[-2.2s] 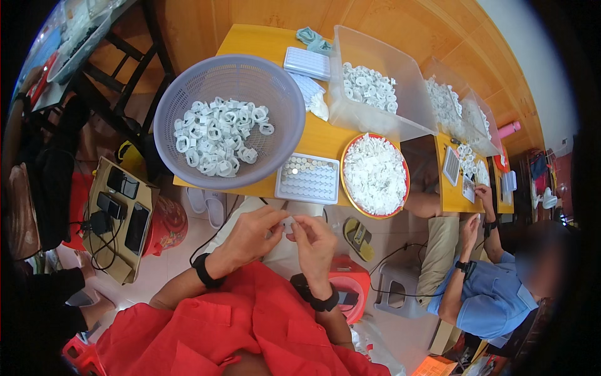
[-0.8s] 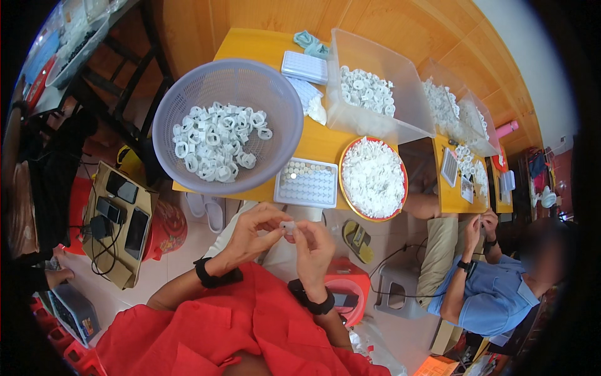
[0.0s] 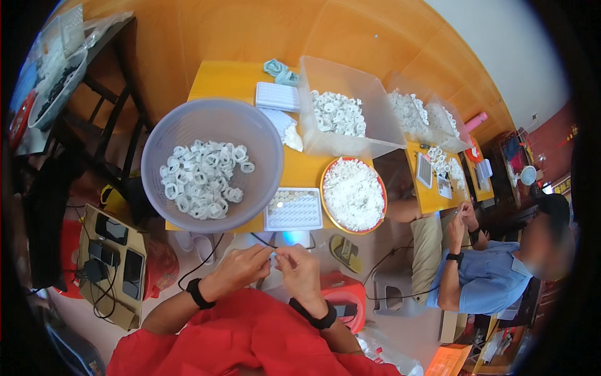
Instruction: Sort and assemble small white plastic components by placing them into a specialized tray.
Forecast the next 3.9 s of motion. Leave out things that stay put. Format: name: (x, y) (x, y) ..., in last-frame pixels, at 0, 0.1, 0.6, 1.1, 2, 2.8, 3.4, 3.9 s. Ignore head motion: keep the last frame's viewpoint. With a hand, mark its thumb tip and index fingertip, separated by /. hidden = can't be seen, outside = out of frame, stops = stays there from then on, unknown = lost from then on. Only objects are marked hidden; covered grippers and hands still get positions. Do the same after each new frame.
white round plastic LED housing: (274, 257) (273, 256) (281, 265) (296, 277) hidden hidden hidden hidden
white round plastic LED housing: (236, 196) (236, 196) (236, 196) (236, 196) (236, 196) (242, 195) (263, 223) (292, 245)
left hand: (264, 264)/(270, 253) (264, 264)/(270, 254) (268, 269)/(276, 261) (285, 284)/(291, 273) (261, 262)/(260, 246) (224, 243)/(221, 226) (229, 241)/(231, 226) (276, 245)/(282, 230)
right hand: (279, 256)/(278, 251) (278, 257)/(278, 251) (285, 264)/(285, 259) (300, 284)/(303, 284) (351, 148)/(351, 140) (249, 198)/(247, 187) (277, 221)/(261, 213) (296, 242)/(289, 233)

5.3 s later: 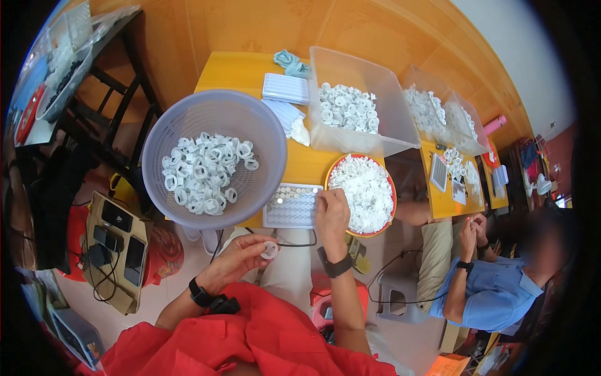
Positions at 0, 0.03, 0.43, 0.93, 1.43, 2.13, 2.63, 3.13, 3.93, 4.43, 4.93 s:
right hand: (321, 198)/(322, 193) (321, 198)/(322, 194) (321, 204)/(319, 200) (287, 246)/(292, 238) (281, 250)/(280, 249) (288, 258)/(284, 251) (289, 261)/(280, 253) (322, 190)/(323, 188) (282, 248)/(282, 242) (276, 250)/(274, 250) (278, 253)/(278, 250)

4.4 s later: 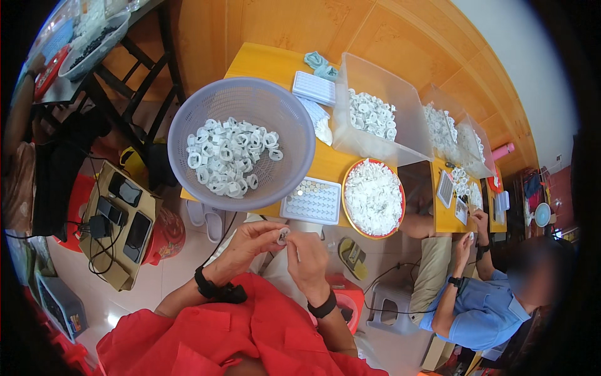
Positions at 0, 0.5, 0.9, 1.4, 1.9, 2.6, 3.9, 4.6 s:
white round plastic LED housing: (283, 236) (285, 238) (287, 239) (288, 244) (286, 241) (282, 249) (285, 235) (284, 236)
left hand: (276, 232)/(285, 228) (281, 237)/(289, 233) (282, 237)/(291, 233) (284, 240)/(293, 238) (281, 237)/(290, 235) (277, 246)/(286, 242) (279, 230)/(287, 227) (277, 231)/(284, 228)
right hand: (291, 240)/(290, 238) (291, 243)/(293, 239) (295, 243)/(295, 237) (293, 246)/(297, 241) (291, 240)/(293, 234) (285, 246)/(284, 243) (380, 227)/(384, 221) (372, 217)/(374, 209)

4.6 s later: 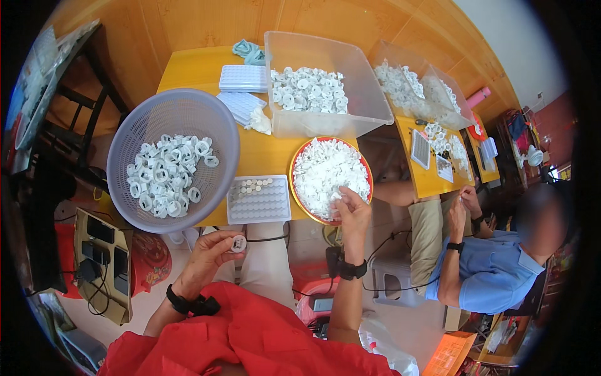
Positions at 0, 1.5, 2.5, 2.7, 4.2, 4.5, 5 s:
small white plastic cover: (336, 196) (236, 247) (243, 246) (242, 247) (240, 248) hidden hidden
left hand: (229, 240)/(238, 235) (232, 246)/(245, 241) (237, 249)/(243, 244) (236, 246)/(243, 240) (236, 253)/(239, 238) (234, 258)/(238, 243) (236, 260)/(242, 248)
right hand: (337, 201)/(338, 192) (247, 253)/(240, 245) (245, 250)/(242, 244) (255, 248)/(258, 237) (247, 247)/(246, 240) (245, 256)/(243, 241) (246, 259)/(245, 245)

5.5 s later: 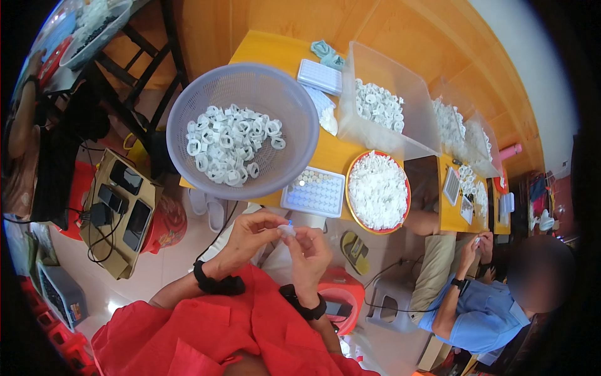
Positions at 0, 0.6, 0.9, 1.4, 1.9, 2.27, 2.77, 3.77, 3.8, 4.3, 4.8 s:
white round plastic LED housing: (286, 230) (279, 225) (295, 210) hidden hidden hidden hidden hidden hidden hidden hidden
white round plastic LED housing: (278, 143) (278, 143) (278, 143) (278, 143) (280, 144) (273, 147) (267, 229) (281, 241) (280, 241) (275, 238) (286, 231)
left hand: (280, 233)/(287, 223) (272, 229)/(276, 218) (259, 223)/(261, 211) (241, 213)/(248, 200) (235, 209)/(241, 185) (233, 207)/(240, 188) (250, 226)/(264, 219) (275, 233)/(282, 232) (274, 233)/(282, 232) (269, 230)/(279, 229) (278, 222)/(290, 221)
right hand: (288, 237)/(295, 229) (282, 230)/(287, 226) (299, 217)/(304, 208) (351, 135)/(350, 125) (291, 147)/(287, 149) (284, 154)/(282, 146) (276, 225)/(271, 218) (346, 206)/(348, 202) (340, 202)/(342, 197) (329, 183)/(330, 179) (333, 186)/(334, 179)

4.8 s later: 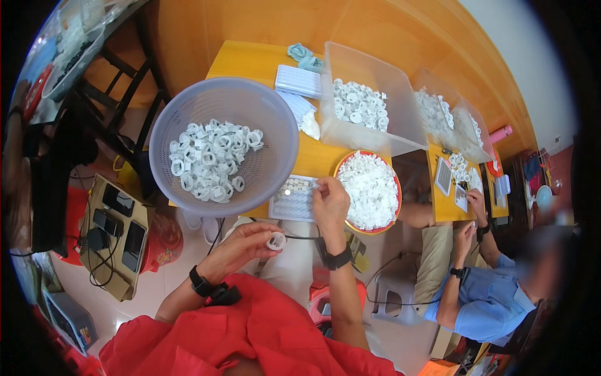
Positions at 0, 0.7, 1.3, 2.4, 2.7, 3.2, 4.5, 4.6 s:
white round plastic LED housing: (276, 242) (279, 240) (281, 238) (268, 237) (270, 237) (270, 239) (263, 272) (261, 276)
silver button battery: (315, 185) (280, 241) (280, 238) hidden hidden hidden hidden hidden
silver button battery: hidden hidden hidden (307, 184) (278, 232) hidden hidden hidden
left hand: (267, 233)/(279, 231) (273, 236)/(279, 231) (273, 231)/(281, 230) (261, 232)/(268, 230) (263, 231)/(271, 229) (265, 236)/(272, 234) (264, 263)/(272, 260) (263, 267)/(271, 264)
right hand: (319, 191)/(320, 184) (285, 244)/(286, 240) (295, 252)/(292, 240) (316, 186)/(313, 183) (287, 235)/(285, 230) (277, 244)/(275, 242) (271, 266)/(273, 263) (272, 267)/(274, 265)

